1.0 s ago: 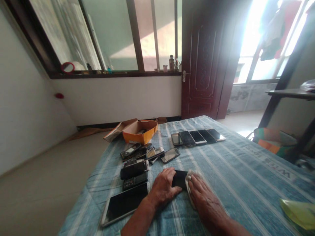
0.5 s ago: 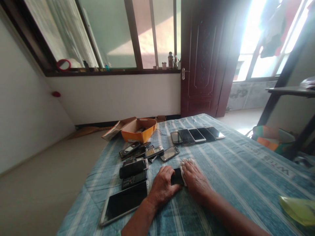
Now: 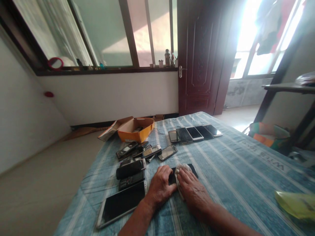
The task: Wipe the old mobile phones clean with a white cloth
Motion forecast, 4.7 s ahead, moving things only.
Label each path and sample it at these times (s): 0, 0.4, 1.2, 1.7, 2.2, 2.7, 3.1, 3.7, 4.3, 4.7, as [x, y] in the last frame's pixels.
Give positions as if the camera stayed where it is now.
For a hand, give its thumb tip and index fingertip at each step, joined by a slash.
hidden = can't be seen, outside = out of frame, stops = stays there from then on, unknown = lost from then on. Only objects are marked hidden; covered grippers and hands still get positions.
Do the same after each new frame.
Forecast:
white cloth: [181, 176] [187, 175] [184, 175] [185, 175] [178, 178] [181, 177] [188, 167] [186, 168] [183, 171] [181, 162]
left hand: [172, 184]/[173, 179] [176, 186]/[174, 179] [170, 190]/[176, 176] [170, 190]/[176, 175] [170, 187]/[175, 172] [173, 188]/[176, 178] [177, 189]/[176, 180] [179, 187]/[177, 184] [177, 187]/[179, 187] [177, 187]/[179, 185]
right hand: [185, 186]/[175, 174] [191, 180]/[184, 168] [188, 182]/[181, 170] [192, 182]/[182, 169] [182, 188]/[173, 174] [186, 187]/[178, 175] [190, 170]/[185, 163] [188, 173]/[184, 164] [188, 182]/[182, 169] [182, 165]/[180, 158]

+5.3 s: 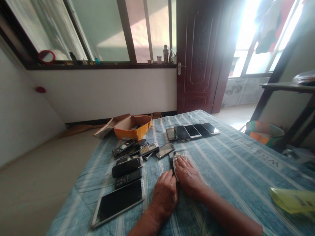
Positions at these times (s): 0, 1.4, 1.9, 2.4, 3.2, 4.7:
black smartphone: [174, 168] [174, 170] [175, 171] [175, 171] [177, 170] [179, 180]
white cloth: [177, 165] [172, 159] [174, 164] [175, 164] [178, 166] [183, 172]
left hand: [174, 184]/[178, 180] [171, 184]/[177, 184] [173, 183]/[177, 186] [173, 184]/[177, 185] [176, 187]/[179, 181] [172, 202]/[177, 169]
right hand: [179, 171]/[174, 162] [171, 162]/[168, 157] [177, 174]/[171, 165] [177, 173]/[171, 165] [179, 177]/[174, 167] [184, 179]/[178, 171]

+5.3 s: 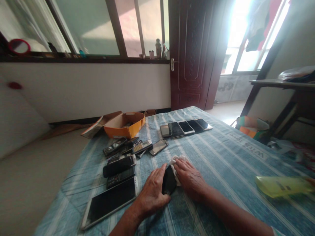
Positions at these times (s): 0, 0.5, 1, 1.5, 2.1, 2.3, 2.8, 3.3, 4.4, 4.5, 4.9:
white cloth: [176, 168] [171, 175] [169, 178] [170, 179] [170, 178] [171, 177] [171, 180] [172, 180] [170, 182] [170, 182] [178, 171]
right hand: [177, 174]/[171, 166] [171, 184]/[165, 173] [169, 189]/[162, 175] [171, 189]/[163, 175] [172, 188]/[164, 175] [174, 188]/[166, 176] [173, 189]/[165, 180] [176, 192]/[167, 180] [174, 193]/[165, 182] [173, 193]/[164, 183] [180, 176]/[173, 168]

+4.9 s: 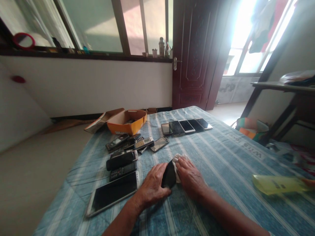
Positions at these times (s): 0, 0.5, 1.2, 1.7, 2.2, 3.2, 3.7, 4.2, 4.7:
white cloth: [177, 167] [176, 166] [173, 166] [168, 175] [174, 167] [183, 161] [176, 168] [175, 174] [178, 168]
left hand: [166, 190]/[171, 166] [166, 190]/[169, 166] [165, 191]/[168, 168] [164, 189]/[167, 167] [170, 186]/[170, 168] [176, 186]/[171, 167] stops
right hand: [179, 172]/[173, 164] [178, 170]/[172, 163] [175, 170]/[169, 166] [169, 185]/[161, 175] [175, 175]/[170, 172] [183, 165]/[178, 163] [178, 176]/[172, 172] [177, 183]/[170, 180] [180, 176]/[174, 173]

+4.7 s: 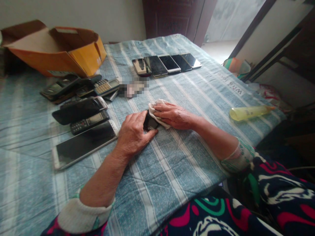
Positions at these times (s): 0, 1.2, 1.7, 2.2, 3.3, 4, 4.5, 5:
white cloth: [157, 113] [153, 118] [148, 124] [149, 120] [152, 109] [148, 115] [155, 109] [161, 103]
left hand: [156, 130]/[149, 113] [151, 130]/[149, 120] [149, 130]/[149, 120] [147, 132]/[147, 119] [149, 133]/[146, 116] [147, 131]/[149, 118] [154, 129]/[147, 114] [154, 130]/[147, 113]
right hand: [159, 120]/[152, 119] [155, 129]/[153, 126] [153, 132]/[154, 136] [151, 133]/[150, 135] [162, 115]/[153, 116] [153, 124]/[146, 129] unknown

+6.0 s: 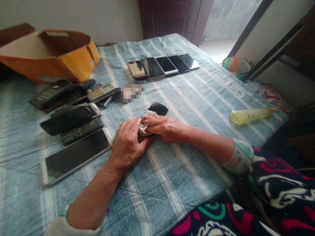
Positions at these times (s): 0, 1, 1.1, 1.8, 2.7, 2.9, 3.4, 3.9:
white cloth: [146, 123] [156, 110] [154, 112] [156, 115] [154, 115] [153, 116] [145, 125] [148, 118]
right hand: [154, 131]/[145, 137] [164, 114]/[154, 117] [162, 118]/[152, 120] [165, 119]/[156, 126] unknown

